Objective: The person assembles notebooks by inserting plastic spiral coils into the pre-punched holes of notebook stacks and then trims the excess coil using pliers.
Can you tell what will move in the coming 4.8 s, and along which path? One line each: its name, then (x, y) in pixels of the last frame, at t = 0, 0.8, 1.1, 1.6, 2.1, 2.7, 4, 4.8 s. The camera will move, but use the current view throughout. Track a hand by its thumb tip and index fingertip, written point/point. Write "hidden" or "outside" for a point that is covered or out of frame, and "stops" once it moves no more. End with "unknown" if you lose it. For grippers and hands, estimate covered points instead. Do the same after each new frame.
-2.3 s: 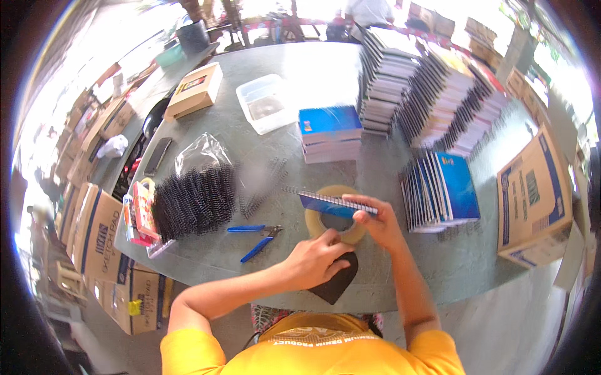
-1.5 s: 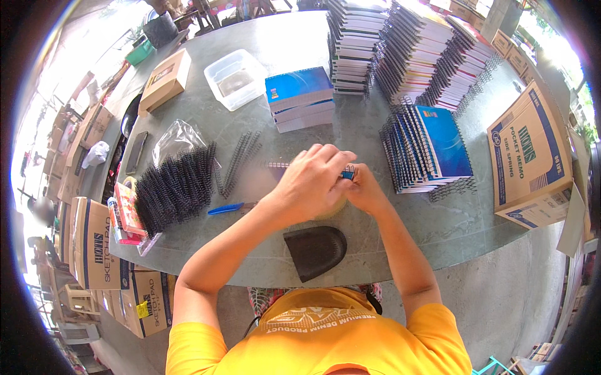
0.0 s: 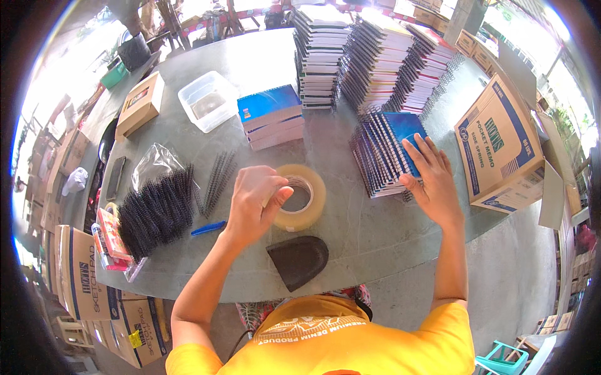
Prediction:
blue pocket notebook: (269, 104) (272, 109) (282, 165) (292, 200) (285, 188) (283, 186) (306, 182) (311, 181)
black plastic spiral coil: hidden hidden (196, 187) (196, 187) (194, 179) (209, 256) (243, 206) (260, 183)
left hand: (286, 193)/(282, 183) (223, 198)/(212, 184) (260, 184)/(256, 168) (249, 201)/(238, 190) (210, 191)/(205, 189) (264, 210)/(258, 205) (265, 208)/(265, 187) (268, 187)/(265, 178)
right hand: (399, 178)/(408, 144) (265, 131)/(259, 120) (296, 166)/(289, 157) (294, 197)/(291, 188) (286, 185)/(288, 177) (278, 182)/(278, 176) (272, 191)/(277, 177) (276, 190)/(281, 184)

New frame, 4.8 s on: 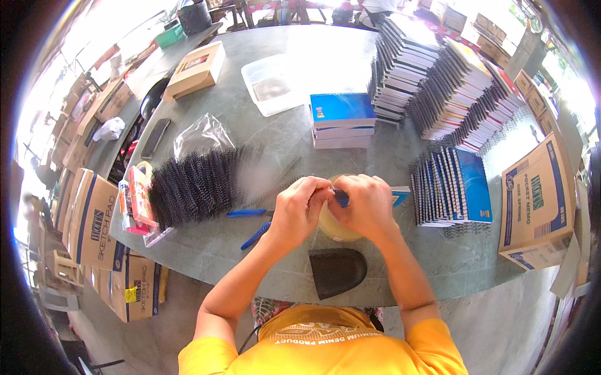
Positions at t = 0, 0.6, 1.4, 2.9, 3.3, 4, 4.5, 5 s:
blue pocket notebook: (369, 197) (366, 195) (358, 198) (360, 208) (369, 207) (354, 207) (351, 209) (348, 204)
dark rounded rubber pad: (337, 271) (337, 271) (332, 220) (329, 199) (345, 221) (327, 265) (327, 265) (334, 266)
black plastic spiral coil: (324, 190) (315, 186) (309, 194) (314, 199) (305, 198) (334, 197) (323, 202) (314, 198)
left hand: (325, 194)/(324, 184) (313, 194)/(308, 184) (313, 232)/(308, 204) (316, 193)/(325, 172) (334, 216)/(345, 196) (337, 203)/(336, 190) (336, 218)/(332, 202) (329, 266)/(331, 246)
right hand: (332, 197)/(338, 193) (334, 195)/(331, 181) (362, 202)/(364, 193) (358, 214)/(358, 200) (355, 216)/(353, 203) (356, 213)/(354, 199) (357, 217)/(355, 203) (359, 209)/(360, 195)

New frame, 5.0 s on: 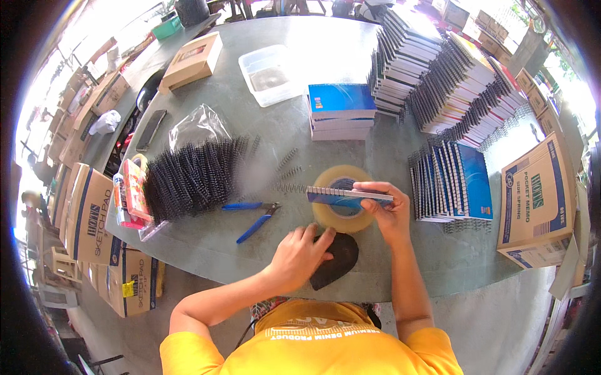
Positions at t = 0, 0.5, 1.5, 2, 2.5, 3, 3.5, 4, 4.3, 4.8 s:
blue pocket notebook: (348, 198) (357, 195) (355, 207) (357, 205) (357, 208) (350, 207) (360, 205) (358, 209) (362, 210) (340, 206)
dark rounded rubber pad: (333, 261) (336, 218) (336, 262) (336, 262) (336, 262) (345, 265) (332, 207) (333, 192) (357, 198) (341, 277)
black plastic spiral coil: (315, 190) (316, 182) (319, 200) (316, 200) (319, 199) (312, 196) (320, 193) (324, 197) (326, 199) (330, 203)
left hand: (327, 260)/(330, 240) (317, 216)/(327, 186) (335, 211)/(337, 194) (336, 210)/(337, 194) (344, 205)/(342, 197) (347, 257)/(349, 234) (308, 202)/(321, 177) (330, 193)/(344, 175) (339, 191)/(350, 172) (345, 262)/(352, 250)
right hand: (360, 203)/(362, 188) (363, 203)/(364, 190) (359, 216)/(358, 200) (359, 213)/(357, 198) (359, 213)/(355, 198) (357, 213)/(353, 200) (355, 209)/(352, 197) (351, 213)/(350, 199) (354, 216)/(349, 203) (349, 217)/(346, 198)

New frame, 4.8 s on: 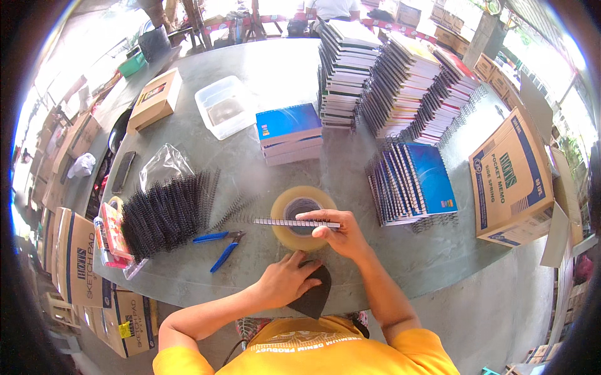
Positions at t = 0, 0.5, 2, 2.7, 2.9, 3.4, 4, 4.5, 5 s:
blue pocket notebook: (297, 224) (306, 217) (290, 207) (288, 211) (285, 212) (278, 191) (437, 174) (432, 180) (432, 180)
black plastic spiral coil: (286, 222) (300, 208) (287, 201) (287, 205) (284, 204) (278, 180) (421, 172) (419, 175) (416, 179)
left hand: (313, 276)/(318, 264) (296, 218)/(293, 203) (325, 219)/(331, 210) (324, 223)/(328, 216) (323, 227)/(327, 219) (268, 210)/(260, 203) (305, 251)/(310, 237) (227, 217)/(220, 209) (239, 216)/(231, 203)
right hand: (307, 233)/(302, 215) (315, 215)/(309, 205) (317, 222)/(312, 222) (315, 223)/(314, 224) (314, 223)/(311, 221) (320, 209)/(323, 200) (450, 175)/(454, 161) (376, 139)/(377, 110) (296, 135)/(289, 124)

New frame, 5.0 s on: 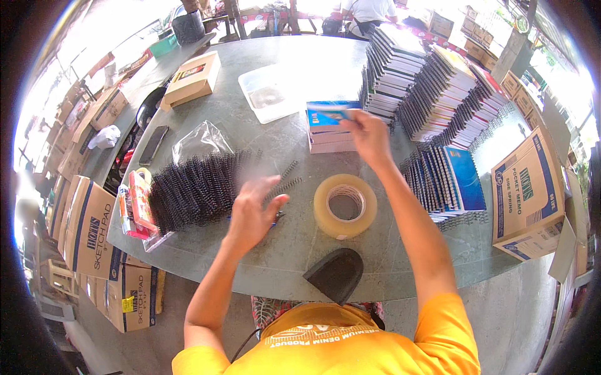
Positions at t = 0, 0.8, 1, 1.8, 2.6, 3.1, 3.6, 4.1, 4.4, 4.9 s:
blue pocket notebook: (332, 115) (338, 195) (340, 196) (362, 205) (352, 200) (341, 203) (349, 199) (349, 204) (352, 205) (356, 212)
dark rounded rubber pad: (335, 274) (335, 274) (335, 274) (335, 274) (335, 274) (335, 281) (317, 215) (316, 192) (333, 212) (342, 204)
black plastic spiral coil: (280, 187) (272, 189) (272, 176) (305, 201) (306, 191) (290, 192) (304, 181) (325, 194) (313, 193) (326, 195)
left hand: (281, 197)/(274, 184) (261, 202)/(250, 202) (256, 190)/(247, 189) (324, 199)/(321, 190) (299, 200)/(296, 190) (329, 277)/(339, 253) (304, 211)/(315, 191) (306, 189)/(308, 167) (323, 202)/(334, 186) (330, 191)/(337, 175)
right hand: (343, 126)/(338, 115) (339, 200)/(343, 190) (340, 198)/(344, 190) (329, 198)/(338, 190) (316, 193)/(316, 186) (357, 205)/(357, 191) (350, 211)/(346, 196) (349, 211)/(347, 198) (345, 215)/(342, 202) (344, 219)/(336, 204)

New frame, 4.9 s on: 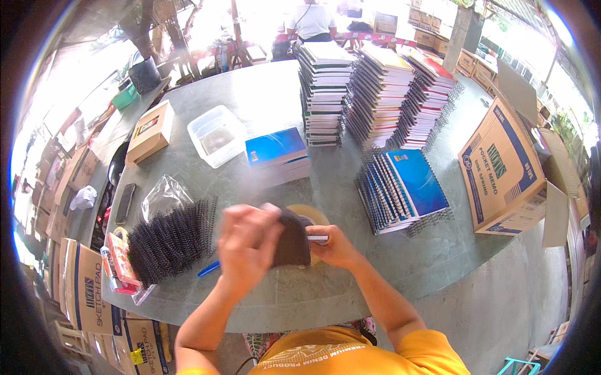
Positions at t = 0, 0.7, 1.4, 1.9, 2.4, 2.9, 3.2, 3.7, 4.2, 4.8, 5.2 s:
blue pocket notebook: (312, 239) (305, 237) (290, 229) (299, 229) (425, 180) stops
dark rounded rubber pad: (287, 238) (296, 298) stops
black plastic spiral coil: (278, 230) (296, 230) (288, 224) (298, 219) (410, 182) (405, 185) stops
left hand: (274, 228)/(274, 213) (296, 237)/(290, 223) (320, 238)/(328, 228) (284, 224)/(279, 197) (258, 224)/(252, 213) (226, 246)/(217, 242) (217, 238)/(212, 240) (247, 242)/(240, 239) (244, 255)/(240, 252) (259, 253)/(254, 249) (305, 341)/(313, 315)
right hand: (303, 248)/(292, 235) (307, 240)/(301, 228) (314, 239)/(311, 234) (304, 233)/(299, 218) (419, 217)/(429, 184) (397, 210)/(406, 178) (254, 163)/(250, 148) (265, 173)/(261, 168) (262, 170)/(259, 158) (271, 172)/(260, 162) (268, 154)/(261, 149)

